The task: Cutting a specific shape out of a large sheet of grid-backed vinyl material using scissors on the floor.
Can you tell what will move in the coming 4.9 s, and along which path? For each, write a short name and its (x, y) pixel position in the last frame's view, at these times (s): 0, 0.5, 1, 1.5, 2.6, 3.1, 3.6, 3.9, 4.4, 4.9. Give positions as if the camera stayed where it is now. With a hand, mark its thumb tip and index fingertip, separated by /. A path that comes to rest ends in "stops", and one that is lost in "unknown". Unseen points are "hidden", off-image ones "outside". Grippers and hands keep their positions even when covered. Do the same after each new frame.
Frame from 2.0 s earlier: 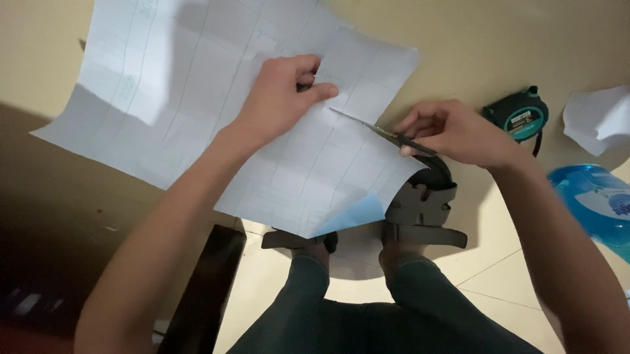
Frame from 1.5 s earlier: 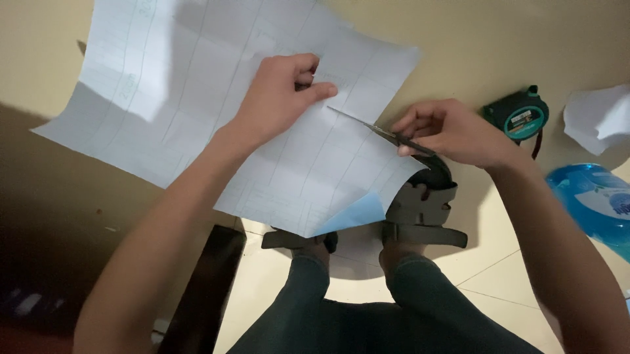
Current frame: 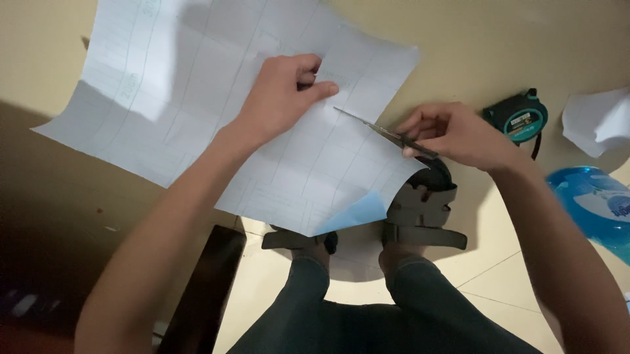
left hand: (335, 87)/(296, 87) (336, 88)/(299, 90) (335, 90)/(297, 89) (340, 89)/(302, 91) (337, 94)/(291, 87) (338, 94)/(291, 87) (334, 95)/(288, 86) (336, 89)/(289, 82) (334, 87)/(285, 80) (338, 87)/(287, 87)
right hand: (403, 152)/(398, 137) (400, 151)/(394, 135) (412, 159)/(408, 143) (404, 155)/(396, 138) (399, 156)/(393, 137) (396, 154)/(389, 135) (393, 150)/(389, 133) (398, 150)/(391, 133) (416, 152)/(405, 136) (403, 150)/(394, 134)

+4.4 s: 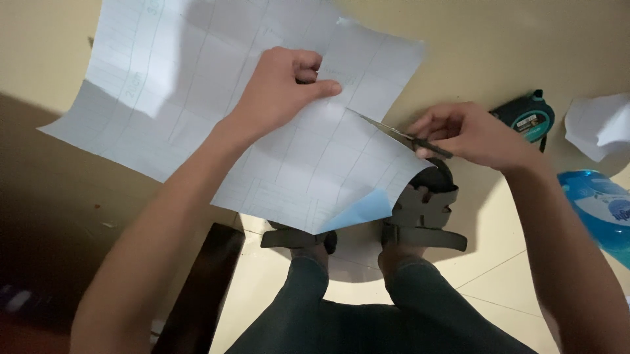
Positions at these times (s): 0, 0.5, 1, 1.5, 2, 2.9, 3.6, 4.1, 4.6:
black-handled scissors: (409, 141) (398, 138) (395, 139) (392, 138) (391, 137) (406, 144) (404, 143) (397, 140) (395, 139)
right hand: (418, 154)/(407, 137) (405, 151)/(396, 135) (400, 151)/(394, 134) (397, 150)/(388, 133) (394, 148)/(386, 133) (413, 157)/(404, 140) (411, 156)/(403, 138) (404, 152)/(394, 134) (400, 152)/(392, 136)

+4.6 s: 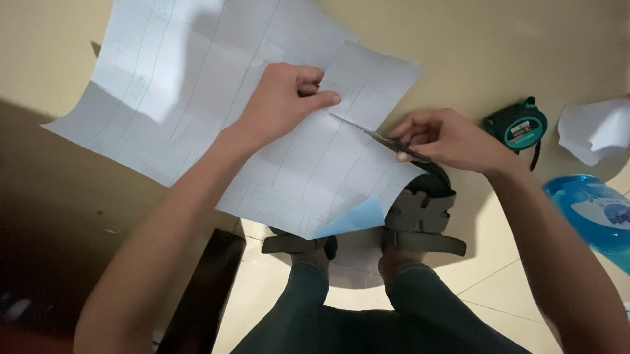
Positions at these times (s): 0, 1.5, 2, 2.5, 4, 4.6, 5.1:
black-handled scissors: (393, 145) (388, 144) (403, 157) (399, 151) (395, 148) stops
left hand: (338, 96)/(292, 93) (340, 98)/(293, 93) (333, 96)/(319, 93) (332, 98)/(300, 98) (335, 101)/(298, 101) (334, 99)/(310, 105) (334, 101)/(316, 104)
right hand: (398, 157)/(390, 141) (393, 156)/(385, 138) (407, 172)/(400, 156) (406, 165)/(394, 147) (398, 165)/(387, 141) (400, 160)/(386, 137) (396, 158)/(386, 139)

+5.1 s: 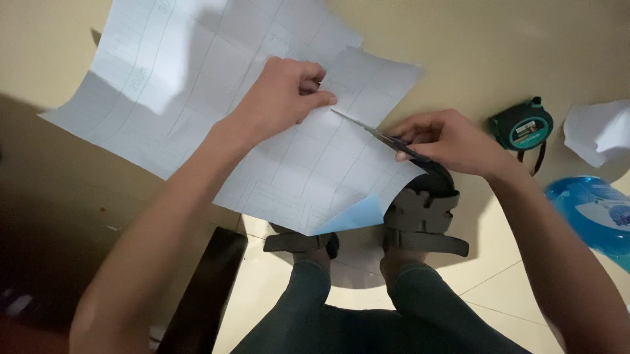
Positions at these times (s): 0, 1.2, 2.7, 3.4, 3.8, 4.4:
left hand: (336, 98)/(318, 101) (336, 89)/(311, 99) (333, 85)/(312, 101) (332, 85)/(305, 101) (333, 87)/(320, 104) (333, 87)/(318, 104)
right hand: (398, 157)/(388, 138) (396, 157)/(386, 137) (393, 152)/(384, 131) (389, 153)/(377, 130) stops

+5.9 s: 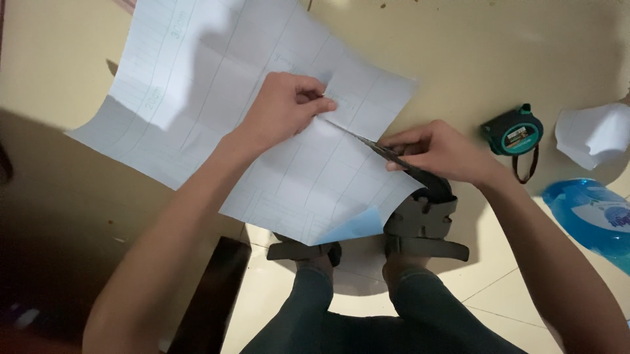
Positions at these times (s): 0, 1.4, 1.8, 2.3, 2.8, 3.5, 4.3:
black-handled scissors: (387, 153) (385, 151) (384, 149) (403, 158) (402, 157) (406, 158) (394, 153)
right hand: (384, 167)/(377, 140) (384, 166)/(376, 140) (382, 164)/(373, 140) (412, 174)/(399, 149) (402, 169)/(393, 145) (409, 172)/(398, 144) (393, 166)/(384, 142)

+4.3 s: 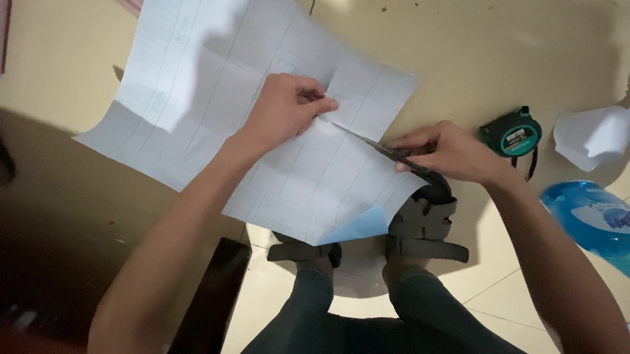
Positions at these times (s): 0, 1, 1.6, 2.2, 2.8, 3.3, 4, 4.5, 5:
black-handled scissors: (394, 155) (388, 152) (388, 152) (386, 151) (403, 154) (389, 149) (387, 150) stops
right hand: (393, 168)/(384, 145) (386, 165)/(377, 141) (386, 165)/(376, 142) (382, 164)/(375, 142) (405, 169)/(394, 144) (390, 167)/(380, 143) (385, 164)/(376, 142) (383, 161)/(375, 140) (377, 162)/(371, 142)

